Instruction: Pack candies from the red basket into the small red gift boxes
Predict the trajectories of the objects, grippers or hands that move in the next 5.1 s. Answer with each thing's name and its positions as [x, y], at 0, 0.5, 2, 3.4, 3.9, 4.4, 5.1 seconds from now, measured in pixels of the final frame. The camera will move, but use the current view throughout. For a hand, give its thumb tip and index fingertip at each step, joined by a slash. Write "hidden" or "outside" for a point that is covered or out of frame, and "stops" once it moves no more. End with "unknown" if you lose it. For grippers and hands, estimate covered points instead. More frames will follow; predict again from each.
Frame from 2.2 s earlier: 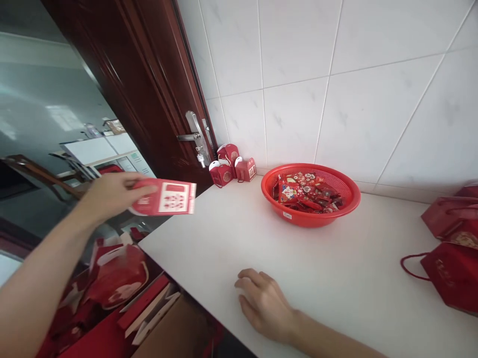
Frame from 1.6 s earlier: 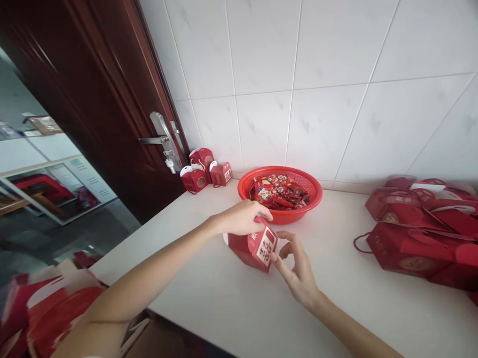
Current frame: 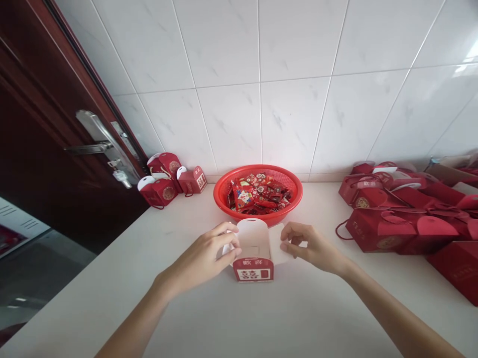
small red gift box with white interior: [253, 255] [255, 251] [250, 242] stops
red snack packet with pale edges: hidden hidden hidden [245, 177] [253, 175] [268, 176] [272, 175]
left hand: [236, 247]/[235, 255] [237, 255]/[238, 228] [238, 183]/[235, 181] [247, 176]/[245, 167] [253, 171]/[253, 168] [266, 185]/[282, 186] [267, 176]/[270, 166]
right hand: [279, 245]/[285, 247] [285, 242]/[285, 244] [276, 257]/[278, 263] [278, 259]/[277, 265] [280, 236]/[280, 247] [277, 168]/[270, 166] [280, 172]/[276, 163]

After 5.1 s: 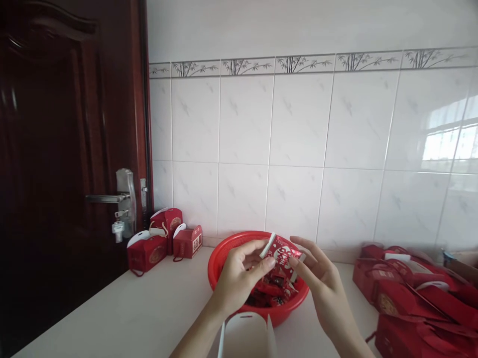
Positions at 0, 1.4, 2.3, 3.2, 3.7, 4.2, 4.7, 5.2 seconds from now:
red snack packet with pale edges: [282, 255] [285, 262] [288, 263] [288, 263] [287, 263] [289, 261] [293, 258] [290, 261]
small red and white candy packet: hidden hidden [248, 269] [244, 269] [259, 253] [273, 253] [279, 255] [275, 259]
left hand: [278, 256]/[280, 243] [244, 264]/[242, 263] [241, 285]/[247, 273] [252, 256]/[251, 251] [257, 245]/[258, 241] [267, 249]/[271, 244] [274, 255]/[273, 252] [273, 250]/[266, 259]
right hand: [292, 255]/[286, 240] [284, 253]/[283, 257] [288, 253]/[286, 257] [286, 254]/[284, 256] [286, 254]/[282, 256] [288, 252]/[282, 254] [292, 249]/[288, 255] [285, 255]/[283, 254]

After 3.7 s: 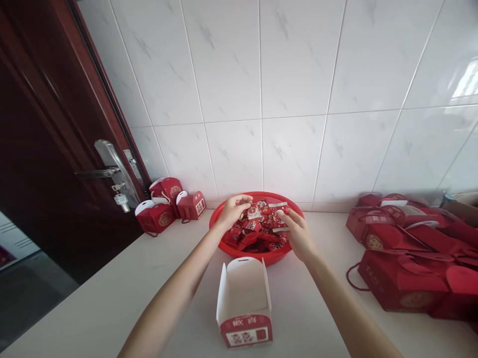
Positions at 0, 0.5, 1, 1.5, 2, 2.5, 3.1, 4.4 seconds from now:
small red and white candy packet: [254, 212] [266, 210] [272, 211] [267, 215] [267, 218] [265, 220] stops
left hand: [252, 205]/[252, 201] [260, 207]/[265, 203] [266, 212]/[266, 209] [264, 207]/[259, 216] [266, 208]/[259, 219] [266, 210]/[256, 222] [266, 208]/[258, 222] [269, 213]/[267, 222]
right hand: [277, 210]/[274, 213] [279, 209]/[275, 211] [284, 205]/[280, 211] [276, 211]/[276, 210] [270, 221]/[271, 211] [269, 224]/[269, 211] [268, 226]/[268, 212] [270, 221]/[271, 211]

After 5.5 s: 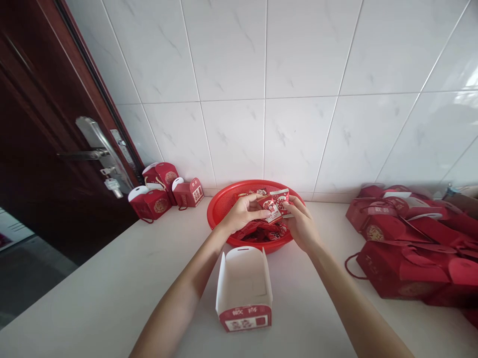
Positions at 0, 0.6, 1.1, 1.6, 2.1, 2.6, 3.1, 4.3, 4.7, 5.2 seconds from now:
red snack packet with pale edges: [281, 201] [287, 205] [287, 205] [286, 205] [287, 206] [293, 203] stops
left hand: [274, 215]/[272, 202] [251, 197]/[250, 195] [243, 226]/[243, 220] [243, 206]/[249, 204] [240, 203]/[247, 204] [248, 203]/[250, 196] [253, 205]/[255, 201] [236, 205]/[239, 194] [238, 220]/[241, 215] [236, 238]/[245, 222]
right hand: [282, 200]/[281, 200] [273, 209]/[275, 197] [273, 210]/[275, 199] [273, 210]/[274, 199] [273, 210]/[274, 199] [278, 203]/[276, 200] stops

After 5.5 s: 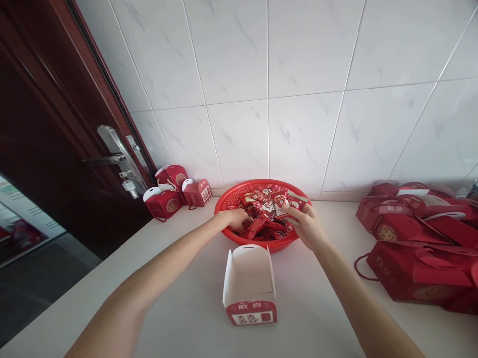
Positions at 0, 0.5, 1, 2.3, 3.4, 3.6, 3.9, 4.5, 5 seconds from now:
red snack packet with pale edges: [295, 203] [295, 203] [295, 203] [295, 204] [291, 208] [293, 209] [297, 208] [286, 216] [287, 217]
small dark wrapped candy: hidden hidden hidden hidden [260, 212] [258, 215] [259, 220] [262, 228] [263, 228]
left hand: [242, 236]/[248, 231] [255, 210]/[246, 215] [249, 211]/[243, 210] [248, 224]/[242, 223] [258, 219]/[257, 203] [262, 220]/[258, 207] [261, 224]/[255, 213] [260, 223]/[258, 218] [260, 222]/[258, 216]
right hand: [281, 204]/[280, 201] [281, 203]/[280, 200] [281, 203]/[280, 201] [280, 203]/[280, 201] [275, 208]/[272, 204] [276, 208]/[271, 205] [280, 207]/[273, 205] [265, 220]/[259, 211] [264, 220]/[261, 208]

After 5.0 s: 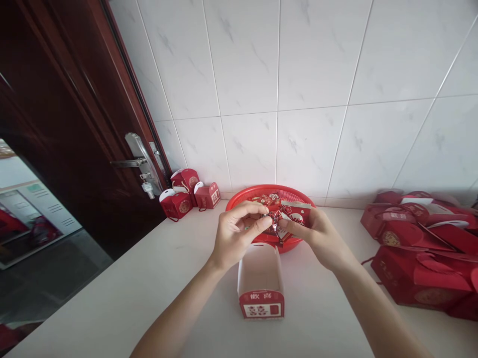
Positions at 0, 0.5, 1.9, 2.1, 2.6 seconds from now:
red snack packet with pale edges: [296, 215] [296, 216] [298, 214] [295, 216] [289, 223]
small red and white candy packet: hidden hidden [280, 221] [277, 223] [272, 233]
small dark wrapped candy: [275, 224] [275, 222] [272, 231] [267, 232] [262, 242]
left hand: [273, 218]/[271, 213] [274, 218]/[268, 212] [272, 212]/[272, 219] [274, 212]/[276, 214] [265, 216]/[266, 224]
right hand: [277, 217]/[272, 208] [278, 217]/[273, 209] [282, 215]/[277, 212] [278, 216]/[272, 213] [270, 227]/[265, 220]

